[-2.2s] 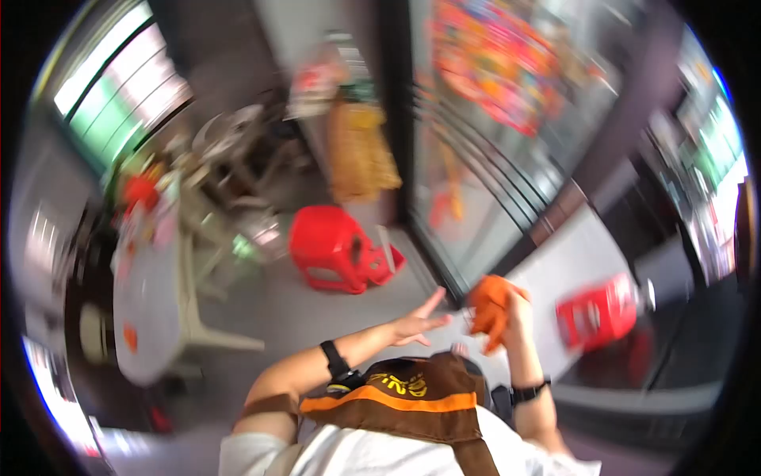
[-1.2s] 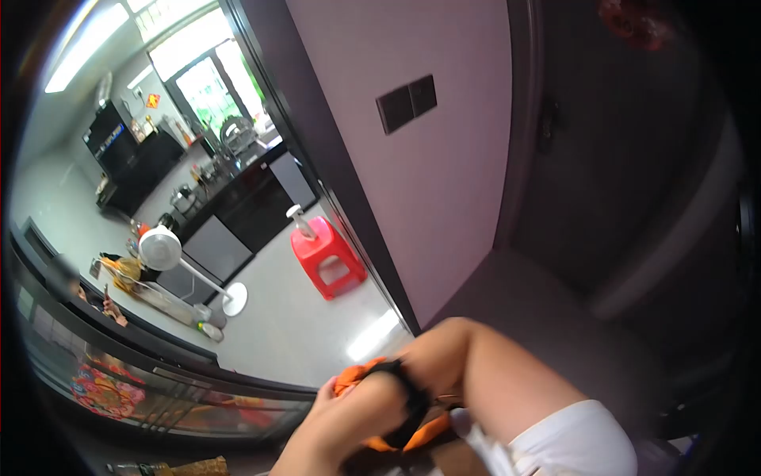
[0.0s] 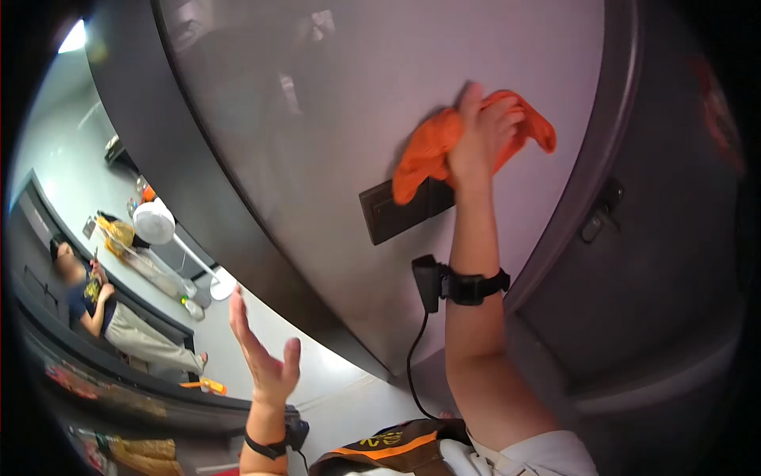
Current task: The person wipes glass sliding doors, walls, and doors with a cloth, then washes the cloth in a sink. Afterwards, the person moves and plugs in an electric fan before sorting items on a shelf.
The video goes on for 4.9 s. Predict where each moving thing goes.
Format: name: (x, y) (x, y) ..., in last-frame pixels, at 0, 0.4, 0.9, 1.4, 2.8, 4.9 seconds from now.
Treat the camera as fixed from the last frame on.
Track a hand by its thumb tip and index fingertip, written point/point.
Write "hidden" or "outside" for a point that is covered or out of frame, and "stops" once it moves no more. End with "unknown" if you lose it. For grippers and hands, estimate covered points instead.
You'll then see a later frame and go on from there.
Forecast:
orange cleaning cloth: (458, 137) (401, 155) (434, 166) (458, 161) (454, 211) (624, 142)
left hand: (294, 332)/(243, 294) (281, 306)/(220, 259) (264, 301)/(201, 246) (260, 301)/(197, 252) (258, 278)/(207, 260) (461, 332)/(449, 319)
right hand: (457, 86)/(505, 98) (311, 156)/(401, 121) (445, 60)/(505, 69) (485, 136)/(501, 119) (463, 191)/(454, 189) (606, 140)/(601, 135)

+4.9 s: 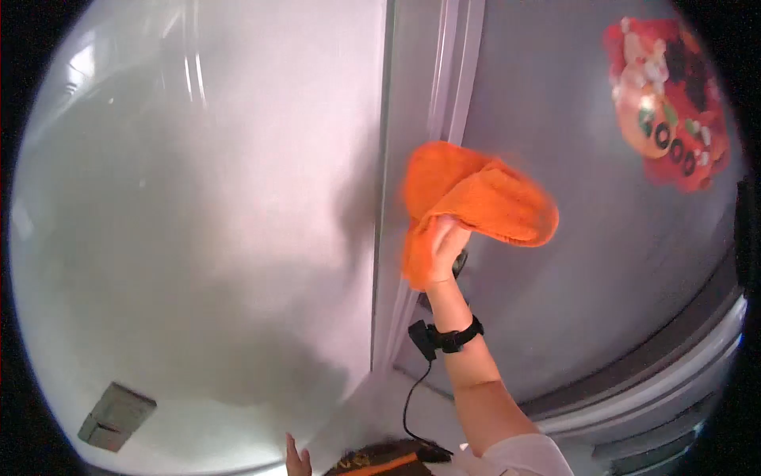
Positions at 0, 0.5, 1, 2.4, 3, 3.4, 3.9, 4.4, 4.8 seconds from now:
orange cleaning cloth: (466, 200) outside hidden hidden (669, 310) (658, 175) (714, 197) (710, 159) hidden

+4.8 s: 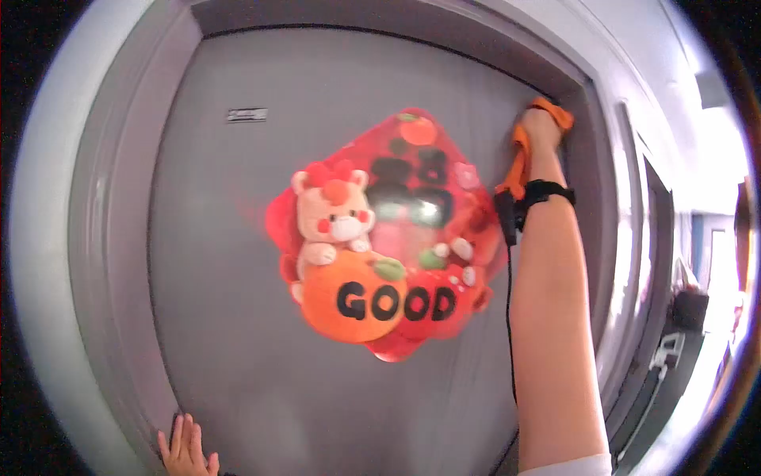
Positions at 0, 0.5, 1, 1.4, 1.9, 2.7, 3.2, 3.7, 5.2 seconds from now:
orange cleaning cloth: (533, 137) (338, 80) (213, 199) (212, 396) (383, 158) (253, 312) outside (358, 473) outside
right hand: (529, 108)/(530, 107) (337, 29)/(366, 31) (171, 152)/(174, 127) (240, 390)/(210, 368) (362, 195)/(367, 178) (223, 252)/(224, 227) outside (369, 464)/(354, 459) outside

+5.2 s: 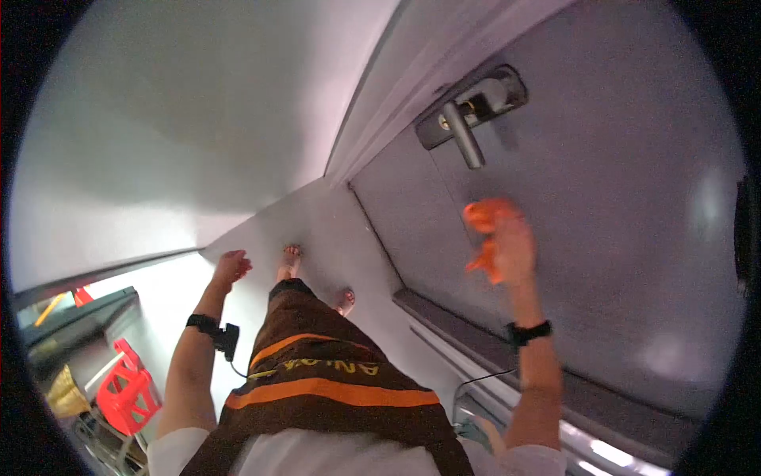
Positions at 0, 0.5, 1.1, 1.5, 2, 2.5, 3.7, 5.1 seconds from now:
orange cleaning cloth: (487, 232) (640, 311) (627, 246) (552, 331) (469, 281) (468, 236) (386, 243) (354, 212)
left hand: (243, 248)/(246, 250) (318, 197)/(314, 194) (310, 189)/(307, 189) (331, 221)/(330, 217) (281, 260)/(278, 255) (254, 284)/(251, 280) (276, 307)/(274, 304) (288, 338)/(288, 340)
right hand: (500, 235)/(501, 215) (656, 312)/(674, 330) (655, 253)/(670, 259) (563, 330)/(567, 341) (480, 265)/(482, 268) (480, 232)/(484, 232) (382, 217)/(385, 232) (353, 201)/(353, 205)

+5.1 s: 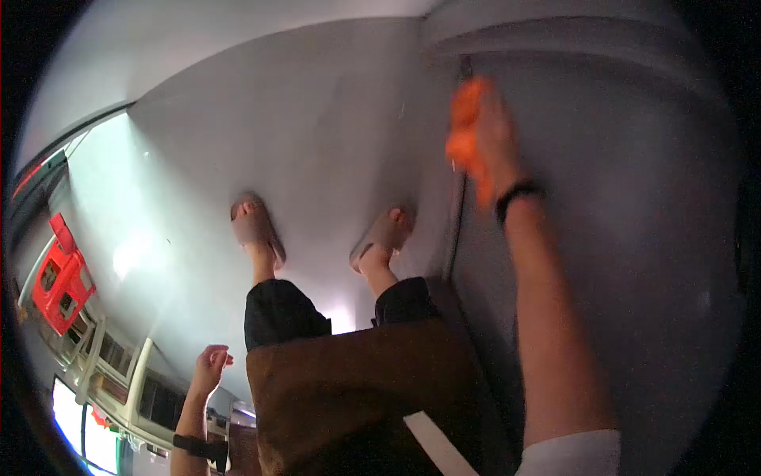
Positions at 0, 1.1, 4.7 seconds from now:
orange cleaning cloth: (470, 133) (584, 306) hidden
left hand: (224, 347)/(226, 345) (175, 388)/(178, 376) unknown
right hand: (487, 110)/(472, 115) (622, 301)/(593, 277) unknown

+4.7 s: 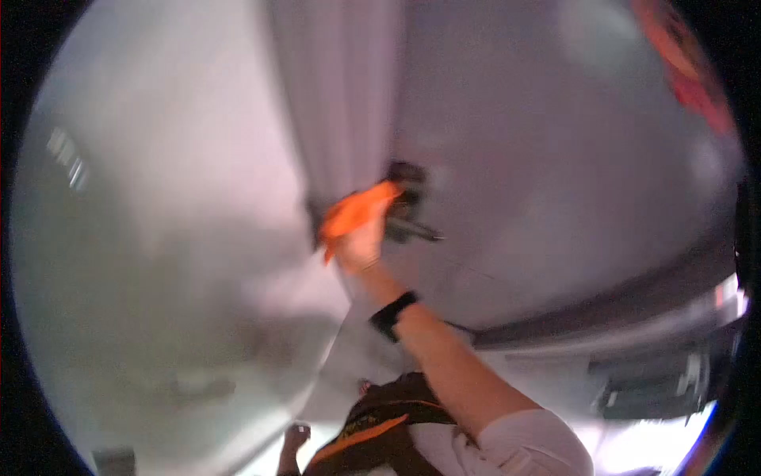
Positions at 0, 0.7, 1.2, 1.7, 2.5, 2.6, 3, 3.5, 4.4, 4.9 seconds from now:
orange cleaning cloth: (357, 214) (614, 388) (666, 372) hidden hidden hidden hidden (732, 287) (710, 319) hidden
left hand: (308, 422)/(311, 424) (594, 401)/(607, 361) (661, 387)/(672, 375) (679, 363)/(683, 357) (700, 330)/(714, 324) (701, 330)/(715, 326) (700, 330)/(714, 326) (703, 331)/(713, 326) (707, 328)/(719, 326) unknown
right hand: (353, 203)/(347, 195) (612, 408)/(627, 399) (650, 372)/(661, 364) unknown

